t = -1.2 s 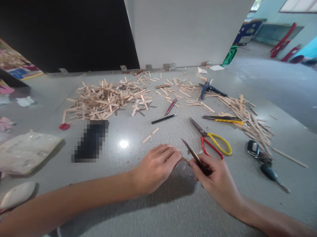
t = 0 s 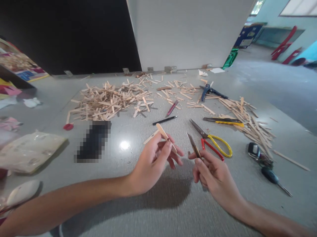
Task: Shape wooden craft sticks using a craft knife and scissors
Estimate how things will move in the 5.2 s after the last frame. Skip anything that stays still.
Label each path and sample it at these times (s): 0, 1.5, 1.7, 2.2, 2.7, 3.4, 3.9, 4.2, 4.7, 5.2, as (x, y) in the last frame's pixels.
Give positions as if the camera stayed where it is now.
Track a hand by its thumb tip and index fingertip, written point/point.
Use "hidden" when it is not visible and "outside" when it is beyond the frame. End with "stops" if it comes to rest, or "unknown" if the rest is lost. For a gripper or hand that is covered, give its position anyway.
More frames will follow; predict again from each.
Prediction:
wooden craft stick: (167, 138) (179, 142) (187, 148) (190, 151) (191, 152) (185, 153) (176, 144) (176, 144) (178, 145) (178, 146)
slim metal craft knife: (198, 155) (201, 162) (205, 159) (209, 162) (206, 167) (205, 162) (207, 166) (198, 161) (196, 164) (194, 169)
left hand: (177, 141)/(174, 147) (178, 152)/(174, 152) (180, 155)/(174, 161) (182, 155)/(178, 154) (189, 156)/(188, 166) (180, 146)/(180, 155) (180, 147)/(174, 150) (180, 148)/(179, 154) (181, 152)/(175, 166) (179, 153)/(171, 166)
right hand: (192, 156)/(188, 161) (197, 166)/(190, 169) (201, 161)/(192, 166) (203, 157)/(194, 166) (198, 166)/(189, 162) (198, 161)/(191, 160) (200, 152)/(200, 149) (190, 161)/(185, 168) (187, 161)/(181, 172) (184, 160)/(180, 169)

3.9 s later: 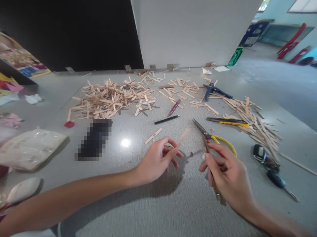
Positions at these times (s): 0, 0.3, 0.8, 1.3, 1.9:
slim metal craft knife: (211, 169) (201, 163) (199, 165) (197, 171) (197, 171)
left hand: (182, 148)/(177, 151) (183, 149)/(182, 155) (183, 153)/(177, 167) (181, 153)/(173, 167) (180, 153)/(171, 166)
right hand: (204, 154)/(203, 150) (193, 162)/(188, 170) (189, 163)/(184, 173) (187, 161)/(183, 170) (186, 161)/(181, 170)

